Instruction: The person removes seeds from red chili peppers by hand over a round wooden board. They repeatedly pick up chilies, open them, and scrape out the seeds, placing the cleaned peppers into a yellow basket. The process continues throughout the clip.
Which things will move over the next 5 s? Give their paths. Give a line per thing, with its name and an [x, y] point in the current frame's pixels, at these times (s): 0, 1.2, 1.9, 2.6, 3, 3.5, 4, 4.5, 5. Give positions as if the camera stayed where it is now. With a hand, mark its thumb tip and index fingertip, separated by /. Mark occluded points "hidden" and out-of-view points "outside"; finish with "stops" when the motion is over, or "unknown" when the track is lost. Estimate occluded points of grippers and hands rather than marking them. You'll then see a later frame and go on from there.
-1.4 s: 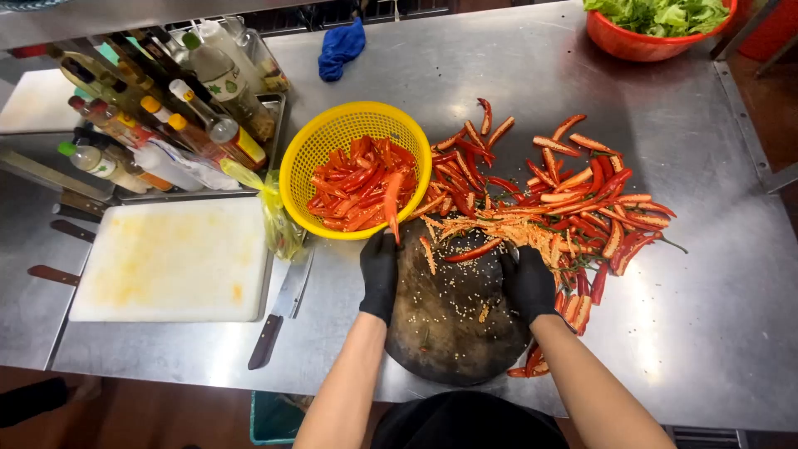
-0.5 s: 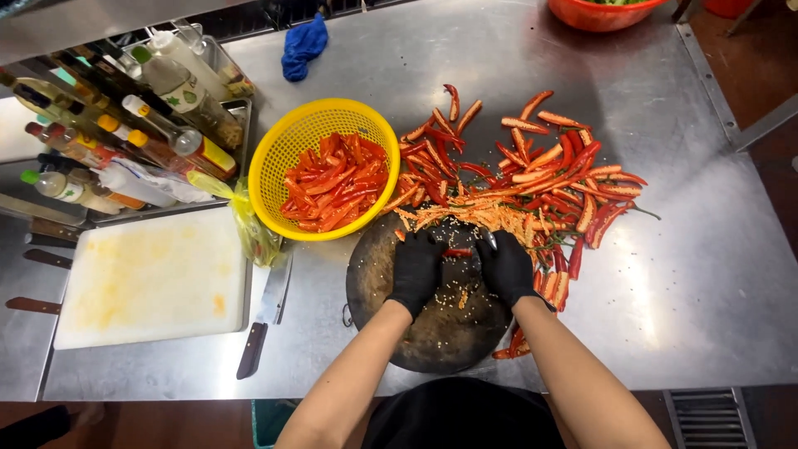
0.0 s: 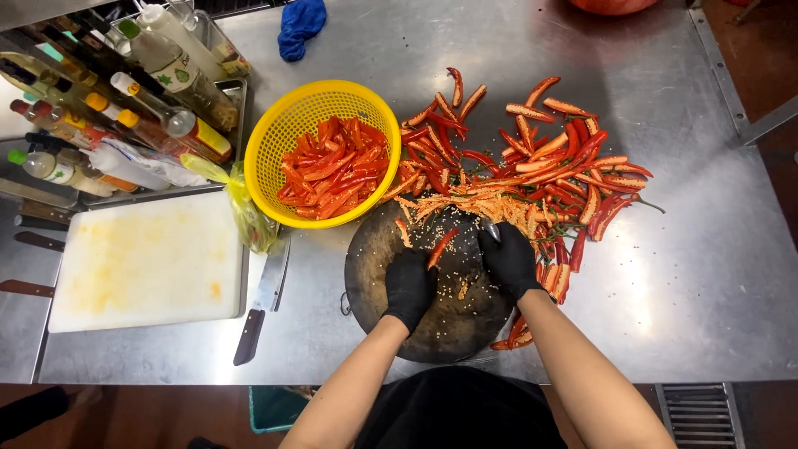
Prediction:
metal spoon: [493, 231] hidden hidden [535, 274] [538, 280] [491, 221] stops
red chili half: [441, 247] [461, 250] [456, 252] [454, 257] [456, 253] [388, 198] hidden hidden hidden
left hand: [437, 268]/[425, 261] [441, 257]/[436, 255] [446, 260]/[438, 263] [447, 267]/[440, 266] [450, 270]/[442, 274] [378, 218]/[389, 226] [428, 173]/[426, 168] [418, 224]/[422, 222] [451, 203]/[430, 202]
right hand: [479, 233]/[489, 239] [493, 256]/[492, 255] [478, 249]/[481, 252] [461, 241]/[469, 243] [466, 240]/[475, 241] [484, 225]/[497, 228] [480, 222]/[492, 224] stops

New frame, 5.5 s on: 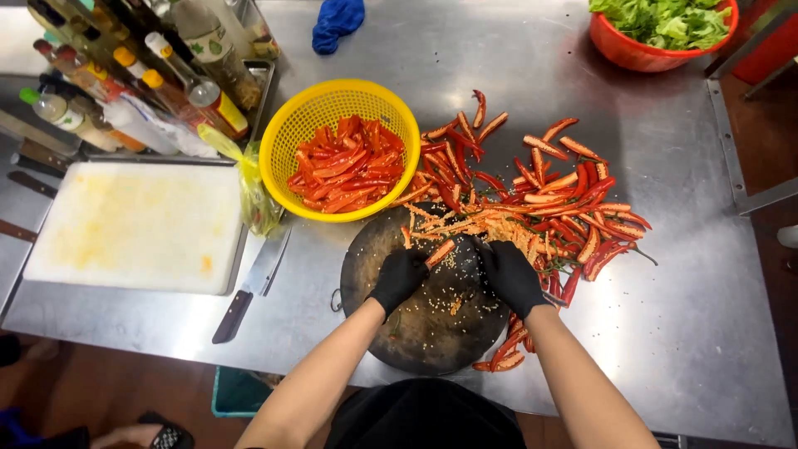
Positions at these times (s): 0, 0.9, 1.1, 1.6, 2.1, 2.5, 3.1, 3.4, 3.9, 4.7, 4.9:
metal spoon: [484, 246] hidden hidden [451, 248] [514, 300] [474, 238] [486, 240] [483, 239] [485, 238] [481, 246] [465, 264]
red chili half: [439, 254] [443, 270] [443, 269] [440, 266] [444, 264] [445, 265] [339, 165] [339, 165] hidden hidden hidden
left hand: [436, 262]/[430, 258] [436, 275]/[431, 281] [433, 275]/[431, 280] [435, 279]/[429, 283] [437, 285]/[427, 286] [439, 286]/[429, 284] [381, 189]/[365, 165] [451, 196]/[448, 193] [439, 211]/[430, 202] [438, 262]/[427, 270] [438, 275]/[433, 290]
right hand: [481, 249]/[487, 253] [450, 285]/[450, 282] [439, 281]/[443, 279] [448, 256]/[456, 260] [442, 271]/[449, 269] [466, 240]/[474, 246] [473, 237]/[481, 246] [473, 233]/[479, 244] [474, 235]/[480, 245] [473, 246]/[479, 253] [458, 269]/[465, 271]

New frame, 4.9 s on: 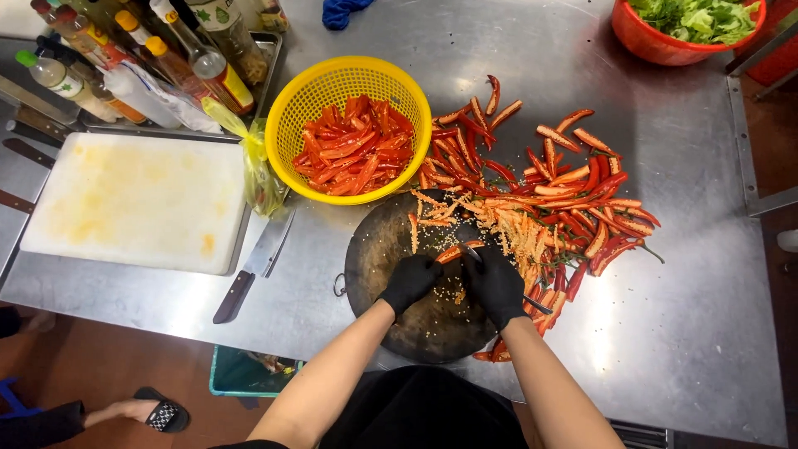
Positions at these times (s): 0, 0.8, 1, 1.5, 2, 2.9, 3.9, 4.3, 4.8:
metal spoon: [473, 253] [517, 293] [522, 291] [504, 261] [487, 232] [488, 234] [530, 306] [520, 302] [543, 303]
red chili half: [456, 251] [440, 253] [445, 248] [453, 246] hidden hidden hidden hidden hidden
red chili half: hidden hidden hidden hidden hidden hidden [460, 259] [448, 272] [480, 262]
left hand: [443, 263]/[438, 278] [441, 261]/[433, 268] [443, 260]/[437, 271] [443, 257]/[443, 275] [438, 216]/[437, 224] [467, 197]/[455, 197] [452, 270]/[449, 275] [453, 273]/[447, 283] [456, 266]/[449, 273]
right hand: [465, 258]/[472, 261] [446, 243]/[459, 241] [458, 234]/[468, 237] [480, 219]/[491, 227] [479, 231]/[491, 242] [476, 235]/[489, 244] [448, 287]/[455, 269] [456, 259]/[463, 252] [484, 250]/[490, 252]

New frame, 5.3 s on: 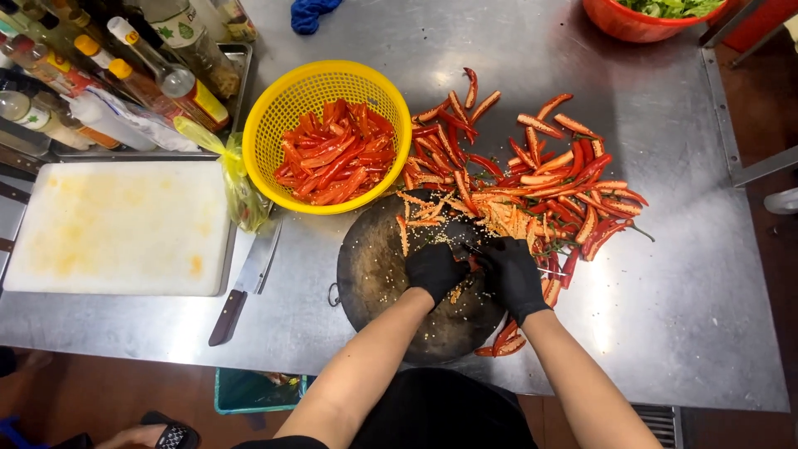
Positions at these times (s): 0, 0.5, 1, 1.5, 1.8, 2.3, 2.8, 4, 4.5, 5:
metal spoon: [550, 272] [556, 274] hidden hidden hidden hidden [445, 248] hidden [481, 220] [480, 222]
red chili half: [465, 191] [465, 191] [465, 191] [474, 184] [457, 216] [431, 267] [432, 267] [435, 251] hidden hidden
left hand: [473, 265]/[448, 262] [474, 266]/[469, 262] [384, 185]/[389, 191] [474, 197]/[459, 189] [457, 203]/[451, 212] [432, 272]/[427, 275] [437, 288]/[430, 298] [422, 266]/[422, 280] [415, 192]/[406, 187] [472, 135]/[454, 116]
right hand: [478, 269]/[480, 255] [491, 240]/[493, 240] [490, 248]/[494, 244] [492, 247]/[496, 242] [493, 244]/[497, 242] [438, 267]/[436, 269] [441, 257]/[462, 278] [469, 233]/[476, 244] [479, 224]/[489, 241] [478, 232]/[487, 241]

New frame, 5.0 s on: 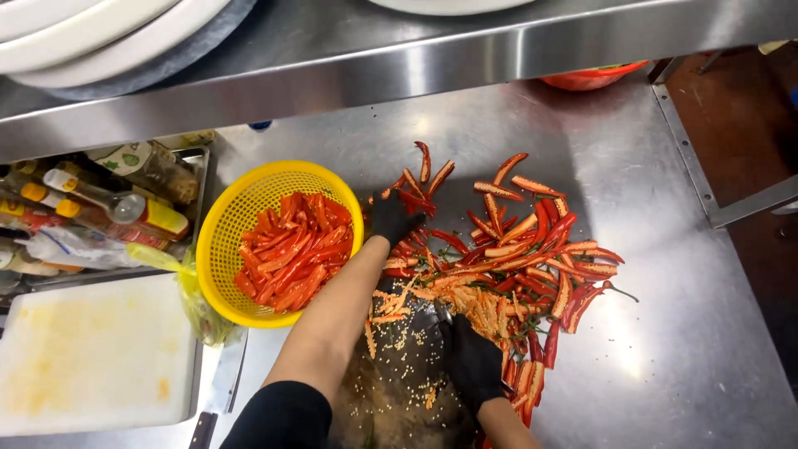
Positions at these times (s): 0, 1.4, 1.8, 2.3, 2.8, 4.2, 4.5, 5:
bunch of split red chilies: [408, 231] [396, 306] [386, 317] stops
red chili half: hidden hidden [412, 333] [418, 354] [416, 355] [405, 349] hidden hidden
red chili half: hidden hidden hidden hidden hidden [359, 345] [359, 345] [399, 344]
left hand: [425, 218]/[405, 199] [376, 320]/[370, 299] [409, 314]/[401, 315] [401, 369]/[398, 365] [400, 362]/[401, 371] [393, 371]/[393, 370] [344, 328]/[329, 323] [388, 363]/[383, 356]
right hand: [442, 327]/[454, 331] [437, 331]/[453, 341] [451, 333]/[462, 342] [460, 373]/[464, 375] [426, 361]/[427, 370] [449, 325]/[462, 328] [447, 328]/[459, 335] [466, 354]/[475, 353]

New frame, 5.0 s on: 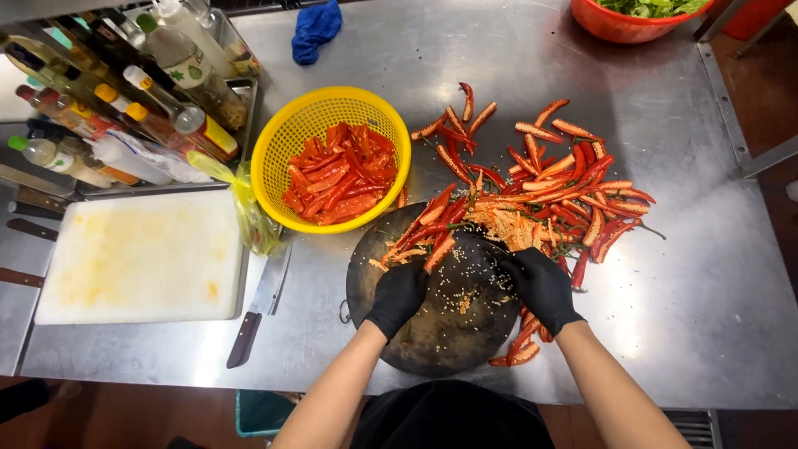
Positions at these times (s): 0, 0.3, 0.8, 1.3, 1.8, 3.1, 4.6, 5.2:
metal spoon: hidden hidden hidden hidden [545, 287] hidden [507, 242] [531, 319]
red chili half: [439, 253] [462, 276] [453, 274] [452, 275] [452, 289] hidden hidden hidden
red chili half: hidden hidden [443, 244] [443, 244] [443, 244] [466, 253] hidden hidden
left hand: [427, 271]/[422, 268] [445, 281]/[440, 287] [442, 277]/[440, 280] [437, 277]/[440, 283] [446, 290]/[443, 289] [464, 266]/[452, 269] [479, 253]/[472, 250] [454, 272]/[448, 267]
right hand: [502, 264]/[510, 265] [503, 277]/[507, 280] [476, 268]/[473, 275] [470, 280]/[469, 282] [472, 265]/[477, 256] [478, 279]/[479, 265] [503, 254]/[509, 261] [458, 274]/[467, 277]

